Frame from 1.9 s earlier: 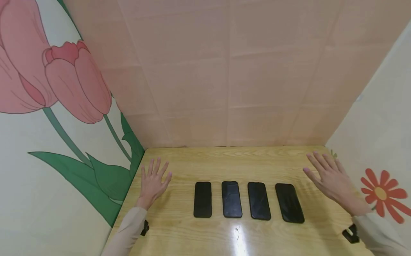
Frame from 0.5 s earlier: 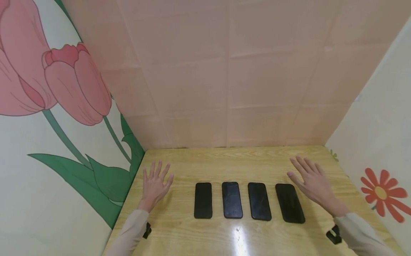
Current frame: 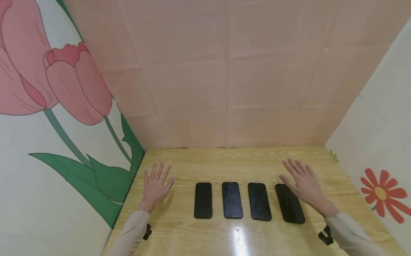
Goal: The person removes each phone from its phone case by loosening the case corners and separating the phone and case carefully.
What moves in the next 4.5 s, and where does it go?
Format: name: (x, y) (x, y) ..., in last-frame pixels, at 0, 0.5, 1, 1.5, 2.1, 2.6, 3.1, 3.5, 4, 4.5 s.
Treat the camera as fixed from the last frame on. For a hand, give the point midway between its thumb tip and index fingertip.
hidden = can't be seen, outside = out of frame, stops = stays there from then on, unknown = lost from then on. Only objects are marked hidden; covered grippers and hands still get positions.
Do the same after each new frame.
left hand: (180, 172) (180, 174) (180, 174) (181, 174) (182, 177) (183, 179) (186, 179) (187, 181) (188, 184) (189, 186)
right hand: (290, 170) (283, 174) (276, 176) (270, 176) (266, 179) (260, 179) (258, 180) (254, 180) (248, 181) (244, 184)

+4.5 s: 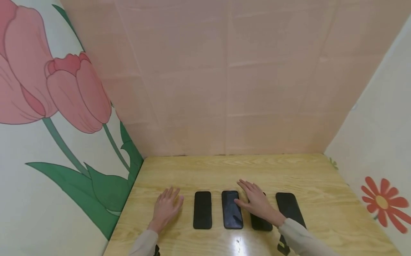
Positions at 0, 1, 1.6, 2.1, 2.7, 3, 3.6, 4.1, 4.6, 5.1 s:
left hand: (188, 194) (193, 193) (196, 196) (199, 197) (198, 200) (200, 202) (203, 207) stops
right hand: (244, 192) (233, 198) (223, 198) (217, 198) (214, 202) (214, 202) (212, 203) (210, 202) (213, 196) (218, 195)

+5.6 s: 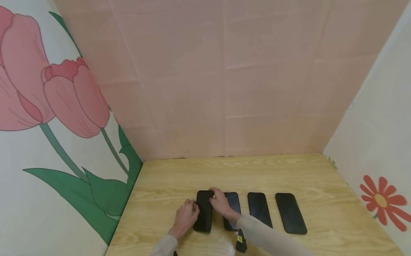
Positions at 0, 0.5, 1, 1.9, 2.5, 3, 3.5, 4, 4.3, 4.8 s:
black smartphone: (204, 210) (206, 209) (208, 205) (210, 201) (209, 198) (211, 195) (215, 195) (218, 196) (217, 196) (215, 195)
black phone case: (204, 210) (206, 209) (208, 205) (210, 201) (209, 198) (211, 195) (215, 195) (218, 196) (217, 196) (215, 195)
left hand: (204, 206) (206, 204) (208, 202) (209, 196) (212, 191) (214, 190) (219, 191) (223, 193) (221, 193) (219, 192)
right hand: (217, 194) (218, 192) (220, 189) (222, 186) (223, 183) (224, 179) (225, 179) (232, 179) (230, 180) (228, 180)

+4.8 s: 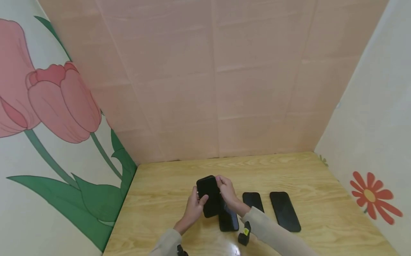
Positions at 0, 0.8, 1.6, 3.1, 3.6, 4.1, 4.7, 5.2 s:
black smartphone: (210, 196) (207, 197) (203, 188) (207, 186) (204, 186) (203, 188) stops
black phone case: (210, 196) (207, 197) (203, 188) (207, 186) (204, 186) (203, 188) stops
left hand: (214, 193) (211, 193) (205, 185) (209, 182) (206, 183) stops
right hand: (223, 180) (219, 179) (218, 185) (227, 189) (224, 190) stops

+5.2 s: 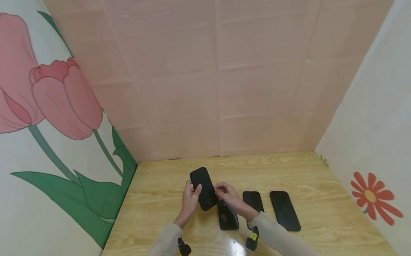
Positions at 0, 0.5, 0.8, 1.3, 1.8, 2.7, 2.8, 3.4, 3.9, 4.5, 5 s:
black smartphone: (204, 188) (205, 188) (204, 188) (203, 189) (205, 189) (206, 191) (207, 192) (209, 194) (210, 194) (212, 192) (214, 190)
black phone case: (204, 188) (205, 188) (204, 188) (203, 189) (204, 190) (204, 194) (204, 194) (204, 197) stops
right hand: (222, 190) (222, 189) (222, 190) (220, 190) (221, 191) (221, 196) (222, 196) (224, 198) (226, 197) (229, 197) (230, 193)

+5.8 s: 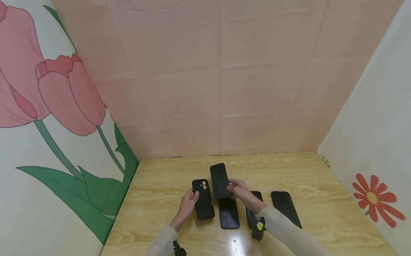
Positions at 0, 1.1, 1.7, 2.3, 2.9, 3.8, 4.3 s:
black phone case: (204, 200) (205, 205) (208, 204) (209, 204) (208, 205) (207, 207) (207, 209)
left hand: (206, 190) (206, 194) (209, 194) (210, 193) (209, 193) (209, 196) (210, 197)

